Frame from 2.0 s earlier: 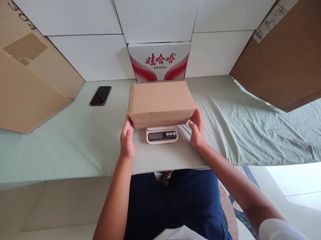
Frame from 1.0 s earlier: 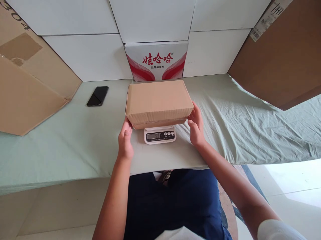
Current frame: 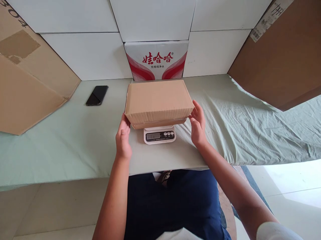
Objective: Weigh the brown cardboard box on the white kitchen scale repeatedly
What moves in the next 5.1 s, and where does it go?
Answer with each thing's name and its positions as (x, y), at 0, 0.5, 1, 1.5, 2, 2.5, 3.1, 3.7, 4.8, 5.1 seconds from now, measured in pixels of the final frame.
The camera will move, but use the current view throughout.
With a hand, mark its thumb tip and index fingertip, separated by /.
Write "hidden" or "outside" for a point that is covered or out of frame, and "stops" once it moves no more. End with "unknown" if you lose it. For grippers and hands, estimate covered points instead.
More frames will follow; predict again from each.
small brown cardboard box: (159, 103) (159, 103) (158, 74) (156, 86) stops
left hand: (122, 129)/(127, 113) (124, 130)/(129, 113) (126, 90)/(133, 86) (130, 93)/(137, 92) (131, 92)/(137, 91) (127, 92)/(134, 90) (129, 93)/(137, 90) stops
right hand: (190, 118)/(192, 101) (189, 118)/(189, 102) (177, 92)/(184, 74) (173, 91)/(174, 83) (172, 92)/(174, 86) (173, 93)/(173, 88) stops

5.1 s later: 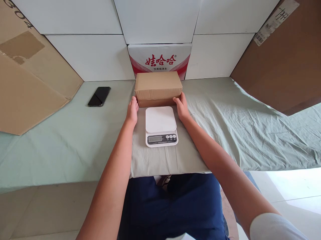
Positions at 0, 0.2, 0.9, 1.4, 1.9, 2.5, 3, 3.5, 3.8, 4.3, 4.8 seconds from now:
small brown cardboard box: (159, 89) (158, 89) (159, 89) (158, 80) (162, 107) stops
left hand: (132, 94)/(140, 93) (133, 94)/(141, 93) (134, 95)/(141, 93) (125, 109)/(132, 94) (129, 142)/(133, 121) (129, 137)/(133, 119) (130, 137)/(133, 118) unknown
right hand: (174, 97)/(175, 92) (173, 95)/(174, 91) (174, 96)/(174, 92) (174, 114)/(185, 89) (181, 133)/(190, 110) (180, 131)/(189, 108) (180, 130)/(188, 108) (181, 129)/(187, 109) (181, 129)/(187, 108) (181, 129)/(188, 108) (190, 125)/(199, 106)

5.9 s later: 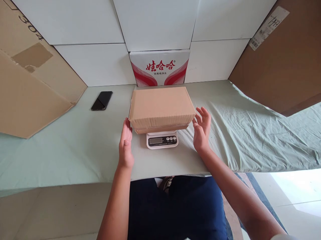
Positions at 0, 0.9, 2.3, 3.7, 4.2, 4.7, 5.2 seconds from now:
small brown cardboard box: (162, 110) (162, 105) (160, 93) (161, 110) stops

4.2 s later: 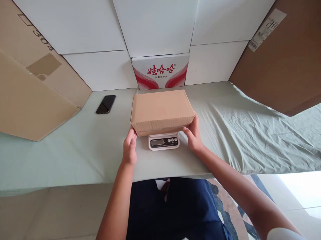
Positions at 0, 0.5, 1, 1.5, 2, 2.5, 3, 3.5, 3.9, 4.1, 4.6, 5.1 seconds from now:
small brown cardboard box: (162, 113) (162, 112) (162, 112) (163, 107) (162, 94) (161, 96) (163, 94) (162, 107) (162, 112) stops
left hand: (133, 138)/(137, 121) (128, 138)/(131, 120) (130, 139)/(134, 122) (130, 132)/(136, 115) (143, 106)/(145, 102) (134, 105)/(136, 100) (145, 107)/(147, 99) (139, 137)/(136, 119) (138, 142)/(136, 125) (137, 142)/(135, 125) (136, 141)/(133, 123) (132, 138)/(129, 122)
right hand: (184, 127)/(188, 109) (186, 126)/(192, 108) (187, 126)/(194, 107) (186, 121)/(196, 100) (176, 100)/(183, 88) (180, 100)/(188, 90) (175, 103)/(183, 88) (181, 130)/(192, 108) (181, 133)/(192, 111) (182, 134)/(192, 111) (184, 130)/(194, 109) (191, 123)/(198, 108)

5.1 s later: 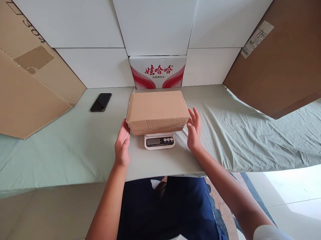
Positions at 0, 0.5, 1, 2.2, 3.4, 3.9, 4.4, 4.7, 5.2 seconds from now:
small brown cardboard box: (158, 113) (158, 112) (159, 113) (155, 87) (155, 96) (156, 91) (157, 105) (156, 109) (157, 112)
left hand: (128, 137)/(125, 120) (134, 139)/(133, 121) (131, 138)/(128, 121) (132, 103)/(133, 100) (134, 102)/(137, 99) (137, 104)/(139, 99) (134, 133)/(133, 115) (132, 135)/(131, 119) (131, 136)/(131, 119)
right hand: (187, 123)/(193, 109) (181, 126)/(182, 109) (185, 124)/(190, 108) (172, 100)/(181, 83) (169, 103)/(177, 91) (172, 101)/(178, 85) (178, 123)/(187, 102) (178, 127)/(186, 106) (178, 128)/(186, 107)

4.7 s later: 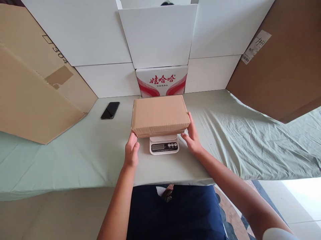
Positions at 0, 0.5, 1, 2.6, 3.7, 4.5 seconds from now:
small brown cardboard box: (160, 116) (161, 118) (161, 118) (159, 103) (161, 99) (165, 118)
left hand: (138, 141)/(137, 125) (138, 142)/(137, 126) (124, 140)/(121, 126) (141, 109)/(144, 107) (140, 110)/(145, 106) (138, 140)/(142, 126)
right hand: (181, 133)/(188, 113) (181, 133)/(188, 113) (208, 122)/(219, 108) (173, 106)/(177, 95) (174, 114)/(178, 99) (183, 144)/(190, 121)

